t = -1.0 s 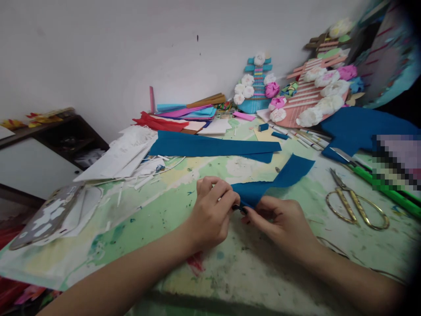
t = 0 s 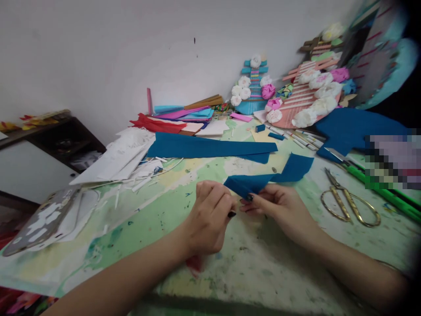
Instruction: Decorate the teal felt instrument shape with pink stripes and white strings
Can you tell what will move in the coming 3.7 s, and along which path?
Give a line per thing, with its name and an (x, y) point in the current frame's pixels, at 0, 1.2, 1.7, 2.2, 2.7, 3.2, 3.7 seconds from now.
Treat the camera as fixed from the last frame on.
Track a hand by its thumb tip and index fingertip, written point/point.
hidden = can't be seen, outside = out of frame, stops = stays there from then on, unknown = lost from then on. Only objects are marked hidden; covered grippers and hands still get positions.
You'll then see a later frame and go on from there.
teal paper strip: (270, 178) (292, 175) (291, 171) (282, 175) (244, 167) (234, 162) (267, 167)
right hand: (249, 195)/(252, 202) (271, 191)/(295, 197) (272, 185)/(278, 197) (264, 187)/(258, 191) (291, 175)/(271, 182) (257, 152)/(245, 142) (295, 146)/(313, 126)

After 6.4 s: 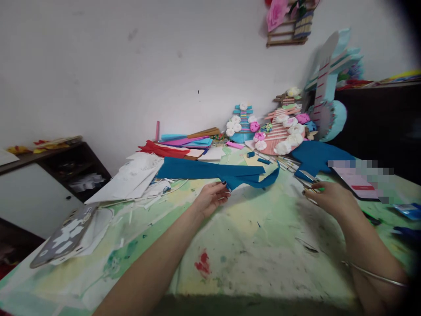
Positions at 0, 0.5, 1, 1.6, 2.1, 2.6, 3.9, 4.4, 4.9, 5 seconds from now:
teal paper strip: (253, 182) (249, 196) (247, 197) (242, 198) (248, 199) (264, 215) (271, 218) (270, 217) (270, 217) (266, 218)
gold-handled scissors: (313, 188) (322, 200) stops
dark blue hot glue gun: (409, 235) hidden hidden hidden hidden hidden hidden hidden hidden (300, 219)
left hand: (228, 183)/(226, 187) (224, 207)/(215, 207) (216, 206)/(210, 209) (209, 206)/(202, 204) (209, 206)/(203, 207) (216, 214)/(211, 207) (215, 213)/(207, 217) (213, 214)/(214, 211) stops

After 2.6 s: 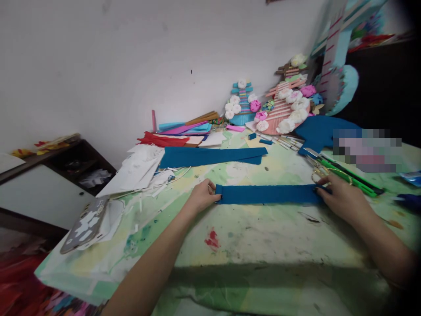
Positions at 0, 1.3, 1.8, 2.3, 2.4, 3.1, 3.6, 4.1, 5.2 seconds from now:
teal paper strip: (267, 194) (274, 196) (274, 195) (273, 195) (270, 196) (277, 195) stops
dark blue hot glue gun: hidden hidden hidden hidden (302, 188) (243, 190) (240, 192) (241, 190) (239, 195)
left hand: (221, 196)/(215, 191) (220, 196)/(212, 200) (218, 197)/(218, 194) stops
right hand: (318, 190)/(318, 185) (344, 192)/(351, 188) unknown

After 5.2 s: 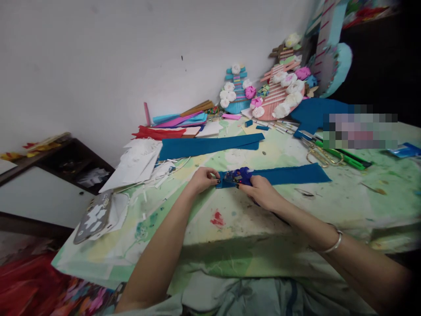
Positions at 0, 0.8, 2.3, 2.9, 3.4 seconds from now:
right hand: (240, 185)/(250, 196) (238, 180)/(243, 190) (244, 191)/(254, 203) stops

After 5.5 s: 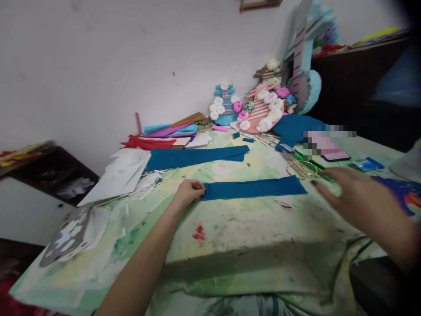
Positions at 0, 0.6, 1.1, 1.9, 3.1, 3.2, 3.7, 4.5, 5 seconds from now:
teal paper strip: (254, 188) (261, 183) stops
left hand: (206, 192)/(204, 191) (207, 195)/(203, 193) (208, 194)/(204, 192) (210, 192)/(205, 190) (213, 192)/(208, 190) stops

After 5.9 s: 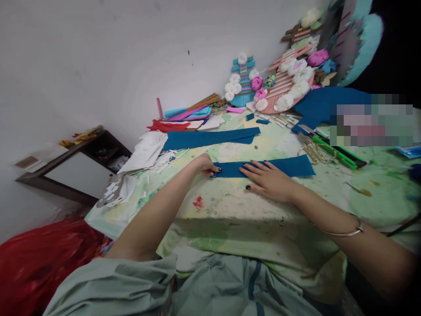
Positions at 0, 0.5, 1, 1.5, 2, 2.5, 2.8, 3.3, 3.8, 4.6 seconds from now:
teal paper strip: (263, 167) (264, 166) (263, 167) (262, 165) (242, 162) (233, 159) (230, 158) (227, 163) stops
gold-handled scissors: (314, 150) (314, 150) (314, 150) (314, 150) (309, 142) (305, 126) (235, 176) (234, 183) (236, 166) (239, 165)
left hand: (222, 172)/(217, 167) (222, 174)/(215, 169) (219, 163)/(212, 169) (219, 167)/(211, 168) (203, 148)/(204, 150) (197, 146)/(199, 144) (198, 148)/(200, 145) (200, 152)/(202, 149) (210, 161)/(205, 161) (217, 167)/(219, 162)

